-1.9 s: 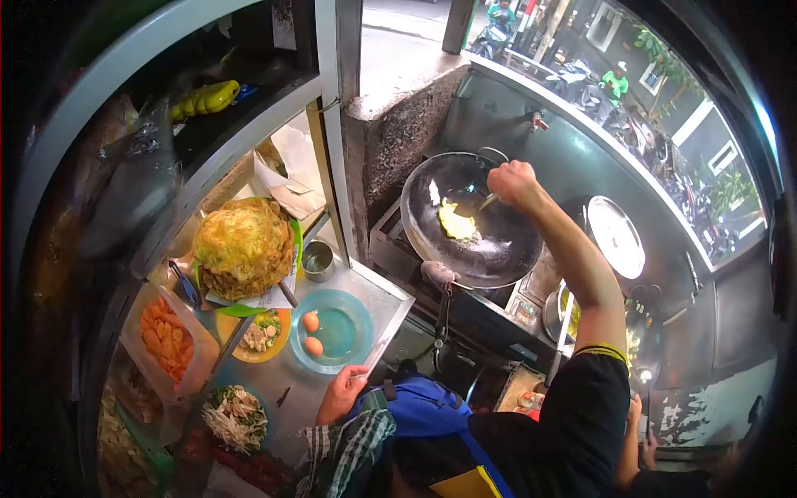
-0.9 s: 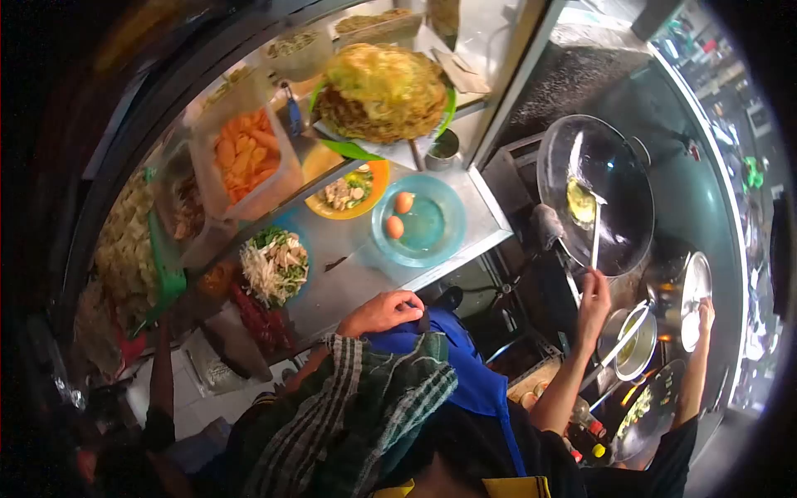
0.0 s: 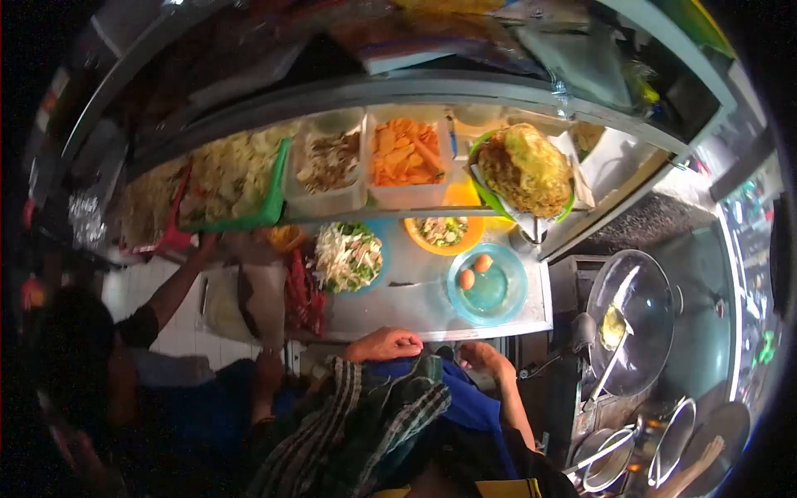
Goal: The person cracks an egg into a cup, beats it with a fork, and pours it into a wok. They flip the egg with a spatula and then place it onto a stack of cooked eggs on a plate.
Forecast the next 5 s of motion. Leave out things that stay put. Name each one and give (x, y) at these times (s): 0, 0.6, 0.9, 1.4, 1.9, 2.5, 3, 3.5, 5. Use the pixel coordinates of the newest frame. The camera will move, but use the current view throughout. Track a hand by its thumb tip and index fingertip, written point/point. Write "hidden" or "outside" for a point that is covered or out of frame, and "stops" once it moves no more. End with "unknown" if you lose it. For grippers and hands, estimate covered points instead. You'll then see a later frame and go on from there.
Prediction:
brown egg: (483, 263) hidden hidden hidden hidden hidden hidden hidden (547, 304)
brown egg: (466, 279) (466, 279) (467, 278) (479, 261) hidden hidden hidden hidden (465, 228)
left hand: (417, 352)/(419, 348) (420, 359)/(421, 355) (419, 352)/(420, 347) (410, 348)/(410, 341) (378, 314)/(373, 291) (154, 84)/(149, 84) (150, 84)/(152, 76) (157, 340)/(138, 335) (460, 260)/(460, 257)
right hand: (461, 358)/(461, 359) (473, 274)/(483, 256) (465, 278)/(469, 270) (474, 268)/(481, 260) (457, 239)/(449, 214) (453, 251)/(454, 231) (453, 246)/(456, 235) (452, 229)/(459, 224) (542, 307)/(551, 293)

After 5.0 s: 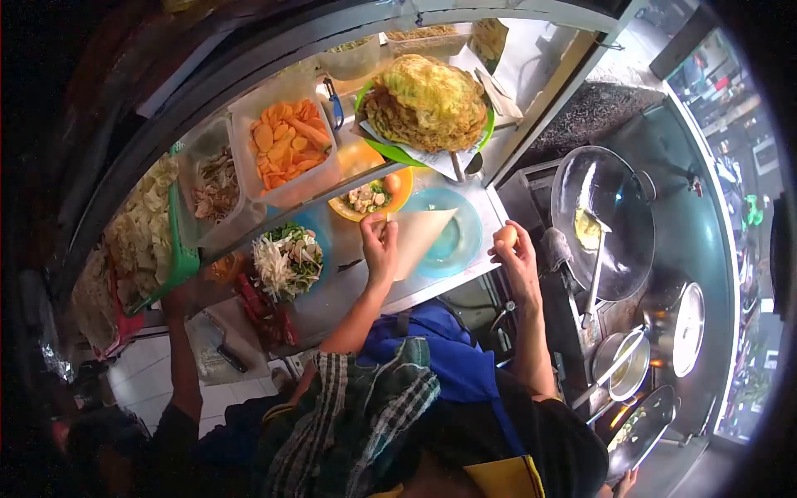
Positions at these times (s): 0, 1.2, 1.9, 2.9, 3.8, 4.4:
brown paper sheet: (418, 239) (439, 227) (430, 223) stops
steel cup: (468, 164) (468, 164) (470, 160) (476, 261) (489, 243) (503, 266)
metal fork: hidden (448, 172) (448, 172) (454, 278) hidden hidden
left hand: (392, 223)/(392, 219) (456, 204)/(457, 189) (484, 178)/(470, 172) (472, 287)/(457, 269) (491, 272)/(489, 231) (500, 291)/(507, 243)
right hand: (498, 243)/(504, 223) (500, 297)/(504, 295) (507, 303)/(509, 303) (497, 255)/(500, 239) (487, 239)/(505, 229) (511, 242)/(532, 238)

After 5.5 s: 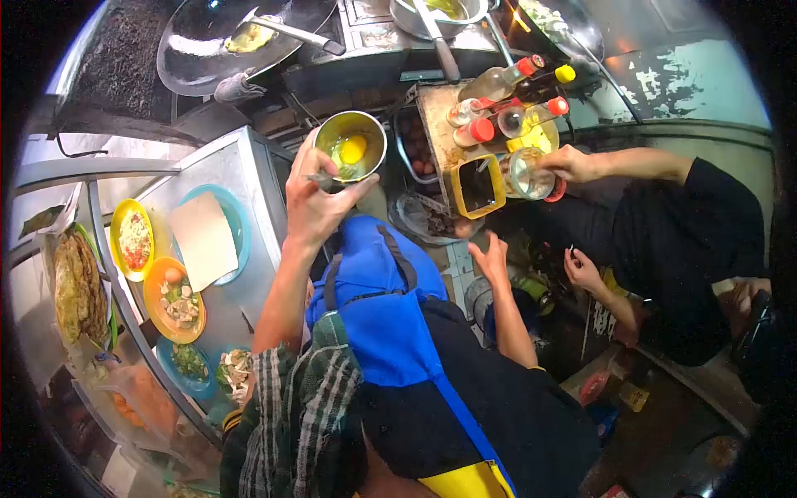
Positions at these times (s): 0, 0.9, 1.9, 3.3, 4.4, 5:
steel cup: (350, 147) (279, 174) (206, 439) (197, 437) (217, 160) (329, 110)
metal fork: (326, 182) (301, 169) (221, 398) hidden hidden (340, 99)
left hand: (370, 178)/(334, 170) (308, 200)/(259, 185) (222, 420)/(223, 436) (216, 424)/(217, 449) (258, 192)/(200, 191) (344, 158)/(303, 85)
right hand: (475, 242)/(489, 230) (291, 158)/(296, 160) (121, 437)/(125, 444) (189, 454)/(192, 449) (208, 155)/(211, 143) (356, 71)/(354, 64)

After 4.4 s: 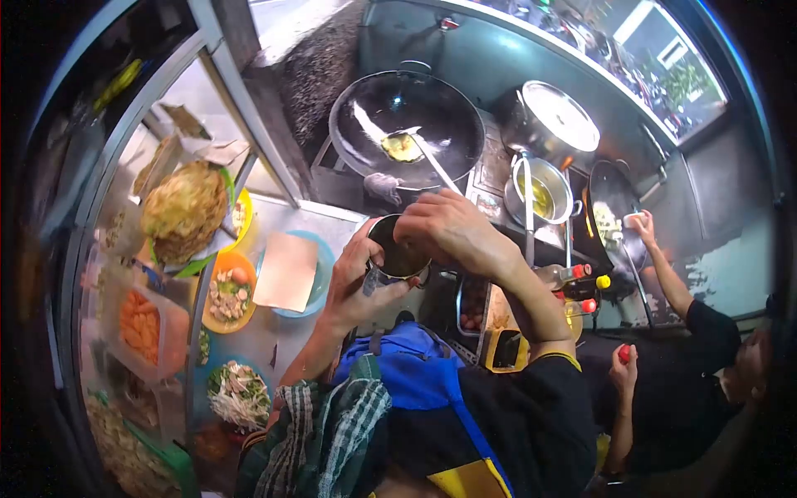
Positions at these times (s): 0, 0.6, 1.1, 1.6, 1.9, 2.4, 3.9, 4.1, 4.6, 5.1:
steel cup: (398, 247) (467, 259) (478, 326) (477, 351) (479, 360) (499, 363) (532, 354) (526, 352) (509, 328) (434, 300)
metal fork: hidden (485, 258) (499, 338) (458, 368) (462, 374) (482, 377) hidden (508, 354) (527, 340) (446, 304)
left hand: (409, 282)/(378, 256) (457, 291)/(463, 237) (469, 351)/(480, 308) (466, 372)/(469, 357) (471, 378)/(472, 365) (490, 383)/(493, 369) (525, 372)/(524, 353) (521, 370)/(520, 352) (500, 351)/(512, 312) (440, 326)/(421, 284)
right hand: (407, 244)/(411, 238) (502, 252)/(500, 246) (495, 344)/(498, 334) (541, 381)/(541, 378) (562, 364)/(568, 363) (555, 351)/(570, 342) (578, 393)/(576, 391) (561, 378)/(567, 373) (532, 335)/(530, 327) (462, 293)/(463, 287)

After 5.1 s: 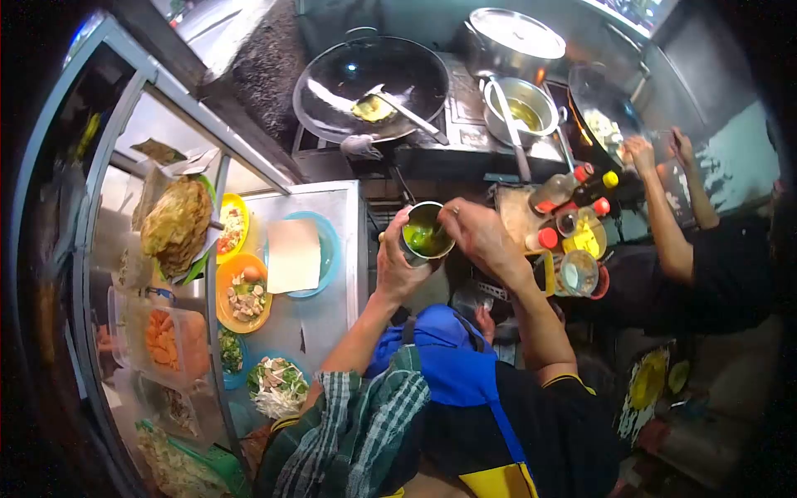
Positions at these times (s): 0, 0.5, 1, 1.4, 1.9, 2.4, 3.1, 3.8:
steel cup: (427, 232) (368, 231) (319, 206) (303, 203) (304, 214) (299, 226) (311, 213) (319, 207)
metal fork: (436, 229) (371, 223) (336, 221) (322, 216) (324, 225) (323, 232) (313, 203) (316, 187)
left hand: (444, 258)/(406, 217) (393, 251)/(346, 222) (347, 216)/(296, 207) (333, 208)/(283, 207) (333, 218)/(282, 218) (328, 232)/(277, 230) (339, 222)/(287, 212) (345, 217)/(293, 207)
right hand: (448, 213)/(449, 207) (375, 220)/(373, 215) (392, 209)/(379, 206) (405, 221)/(401, 221) (405, 213)/(397, 215) (341, 225)/(320, 215) (311, 186)/(315, 187) (321, 184)/(319, 182)

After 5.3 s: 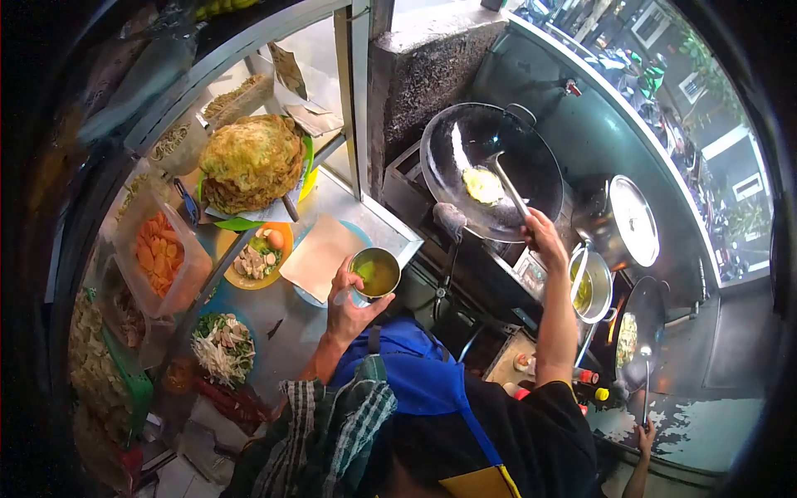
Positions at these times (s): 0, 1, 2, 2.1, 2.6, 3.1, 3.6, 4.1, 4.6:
long metal spatula: (512, 193) (511, 158) (513, 212) (504, 218) stops
fried egg: (482, 186) (462, 150) (492, 187) stops
steel cup: (374, 273) (356, 273) (375, 271) (379, 271) (414, 264) (407, 254) (404, 253) (375, 266) (368, 267)
metal fork: hidden hidden hidden hidden (426, 264) (416, 248) (413, 256) hidden hidden
left hand: (390, 297)/(360, 281) (377, 295)/(345, 279) (391, 295)/(361, 277) (394, 295)/(365, 274) (423, 290)/(404, 242) (419, 279)/(390, 230) (416, 280)/(384, 232) (391, 288)/(364, 278) (385, 290)/(357, 279)
right hand: (529, 216)/(524, 210) (536, 173)/(534, 176) (527, 231)/(520, 233) (519, 240)/(518, 237) (426, 251)/(428, 243) (431, 246)/(429, 238) (418, 269)/(415, 254) (425, 281)/(423, 273) (437, 293)/(438, 291)

